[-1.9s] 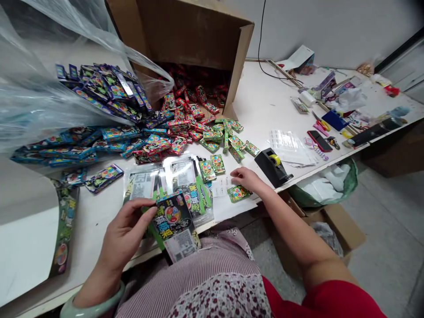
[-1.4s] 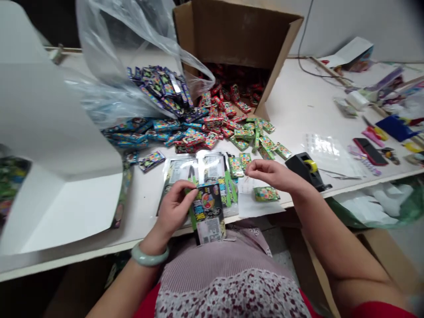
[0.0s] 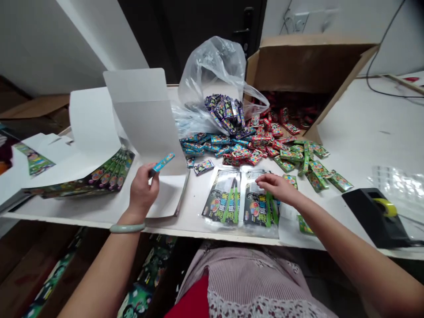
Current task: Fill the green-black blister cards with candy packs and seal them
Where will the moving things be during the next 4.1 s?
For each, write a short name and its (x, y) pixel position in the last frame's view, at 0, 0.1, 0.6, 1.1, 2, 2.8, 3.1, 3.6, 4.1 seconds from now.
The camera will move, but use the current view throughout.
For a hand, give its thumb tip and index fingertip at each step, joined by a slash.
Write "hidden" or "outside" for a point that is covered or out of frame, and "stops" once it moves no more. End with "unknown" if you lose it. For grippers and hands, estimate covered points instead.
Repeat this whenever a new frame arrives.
green-black blister card filled with candy: (161, 164) (171, 172) (162, 175) stops
green-black blister card: (221, 198) (221, 198) (221, 198) (221, 198) (204, 218) (228, 202) (233, 212) (244, 211) (242, 217)
left hand: (158, 173)/(157, 164) (167, 177)/(167, 170) (225, 196)/(222, 180) (251, 202)/(243, 185) (201, 205)/(205, 195) (224, 207)/(224, 200) (222, 183)/(220, 180) (230, 190)/(222, 175) (229, 188)/(230, 181)
right hand: (259, 184)/(256, 184) (259, 182)/(256, 182) (249, 192)/(250, 178) (253, 178)/(256, 175) (228, 205)/(231, 178) (227, 218)/(230, 209) (238, 225)/(237, 213) (250, 200)/(255, 178) (254, 190)/(253, 185)

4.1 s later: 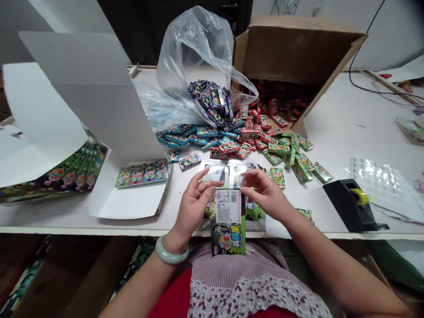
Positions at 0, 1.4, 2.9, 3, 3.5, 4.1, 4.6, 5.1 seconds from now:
green-black blister card: (228, 221) (237, 223) (230, 226) (233, 225) (202, 195) (244, 193) (265, 197) (244, 186)
green candy pack: (278, 178) (278, 178) (278, 178) (278, 178) (278, 178) (285, 171) (301, 166) (267, 187)
left hand: (215, 187)/(216, 179) (218, 197)/(221, 195) (229, 196)/(224, 194) (228, 196)/(224, 193) (185, 168)/(183, 164) (211, 201)/(212, 179) (258, 211)/(272, 184) (232, 200)/(237, 169)
right hand: (241, 188)/(240, 183) (252, 193)/(247, 188) (230, 189)/(236, 192) (230, 190)/(233, 189) (280, 168)/(279, 167) (287, 173)/(289, 163) (307, 170)/(312, 156) (271, 188)/(269, 171)

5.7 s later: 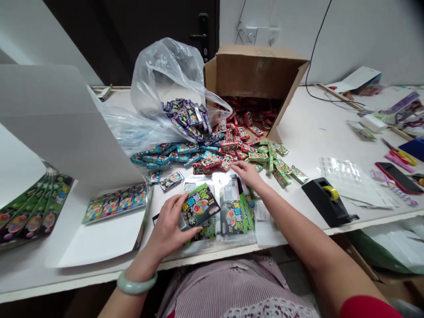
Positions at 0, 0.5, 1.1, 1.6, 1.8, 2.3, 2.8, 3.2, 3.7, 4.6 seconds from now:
green-black blister card: (198, 206) (190, 203) (195, 207) (204, 213) (209, 219) (196, 212) (184, 206) (184, 204) (184, 206) (200, 214)
red candy pack: (226, 163) (229, 165) (235, 193) (228, 204) (230, 214) hidden hidden hidden hidden hidden
purple candy pack: hidden hidden hidden hidden hidden hidden hidden (205, 153) (198, 160) (220, 199)
left hand: (199, 224)/(191, 193) (192, 220)/(180, 190) (196, 225)/(187, 194) (201, 231)/(197, 196) (204, 238)/(202, 201) (195, 233)/(187, 198) (180, 223)/(171, 195) (183, 219)/(173, 191) (185, 223)/(175, 195) (200, 235)/(191, 201)
right hand: (231, 167)/(229, 169) (236, 163)/(238, 162) (237, 210)/(234, 184) (237, 218)/(220, 196) (236, 224)/(218, 203) (216, 188)/(210, 183) unknown

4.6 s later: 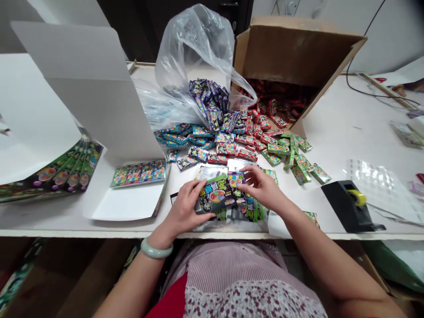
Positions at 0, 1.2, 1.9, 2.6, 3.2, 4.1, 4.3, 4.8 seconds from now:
green-black blister card: (215, 194) (217, 199) (214, 199) (217, 201) (205, 195) (202, 190) (213, 193) (221, 196)
purple candy pack: (237, 184) (237, 193) (238, 193) (241, 196) hidden hidden hidden hidden
blue candy pack: hidden hidden hidden hidden hidden (250, 163) (256, 174) (252, 176)
left hand: (213, 213)/(208, 180) (210, 218)/(208, 185) (211, 218)/(209, 183) (212, 221)/(212, 185) (205, 216)/(196, 181) (202, 207)/(193, 177) (211, 210)/(206, 180) (217, 211)/(214, 181)
right hand: (238, 188)/(239, 175) (240, 192)/(236, 185) (241, 210)/(234, 179) (247, 210)/(229, 182) (214, 164)/(211, 160) (253, 154)/(244, 157) (252, 177)/(253, 165) (257, 174)/(260, 164)

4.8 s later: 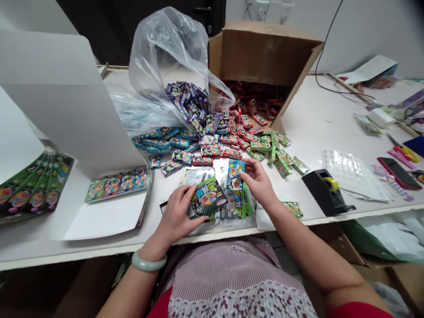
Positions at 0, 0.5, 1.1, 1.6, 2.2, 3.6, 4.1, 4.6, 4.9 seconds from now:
green-black blister card: (207, 198) (203, 198) (201, 205) (213, 231) (212, 223) (209, 231) (216, 222) (220, 225) (210, 231)
blue candy pack: (235, 175) (228, 189) (214, 179) hidden hidden hidden hidden hidden hidden
left hand: (204, 214)/(198, 184) (204, 217)/(198, 185) (204, 202)/(194, 181) (208, 216)/(201, 194) (201, 208)/(197, 192) (200, 205)/(201, 201) (201, 196)/(199, 193) (208, 197)/(206, 196) (205, 197)/(206, 198)
right hand: (239, 173)/(242, 163) (228, 184)/(227, 175) (221, 192)/(213, 174) (223, 207)/(213, 198) (224, 199)/(225, 191) (220, 205)/(216, 206) (272, 189)/(271, 188) (249, 191)/(251, 193) (208, 193)/(215, 196)

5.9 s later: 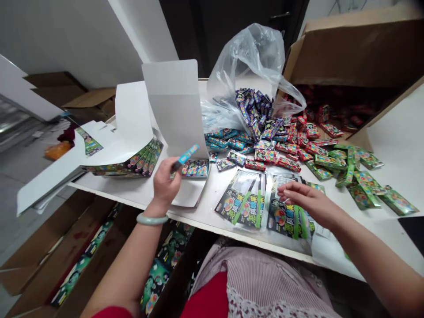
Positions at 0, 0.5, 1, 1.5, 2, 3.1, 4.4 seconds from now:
green-black blister card: (184, 158) (189, 167) (190, 168) (188, 170) (188, 162) stops
green candy pack: (359, 250) (359, 250) (359, 250) (359, 250) (359, 250) (358, 249) (348, 236)
white sheet of sealing stickers: (330, 229) (330, 229) (330, 229) (330, 229) (330, 229) (347, 223) (362, 228)
left hand: (182, 170)/(181, 161) (189, 182)/(190, 173) (186, 182)/(184, 174) (184, 180)/(185, 177) (208, 182)/(206, 172) (333, 213)/(334, 209) (344, 216)/(341, 210)
right hand: (282, 192)/(278, 193) (210, 216)/(202, 213) (197, 214)/(199, 208) (202, 209)/(204, 208) (216, 212)/(210, 203) (380, 248)/(378, 238) (362, 249)/(361, 245)

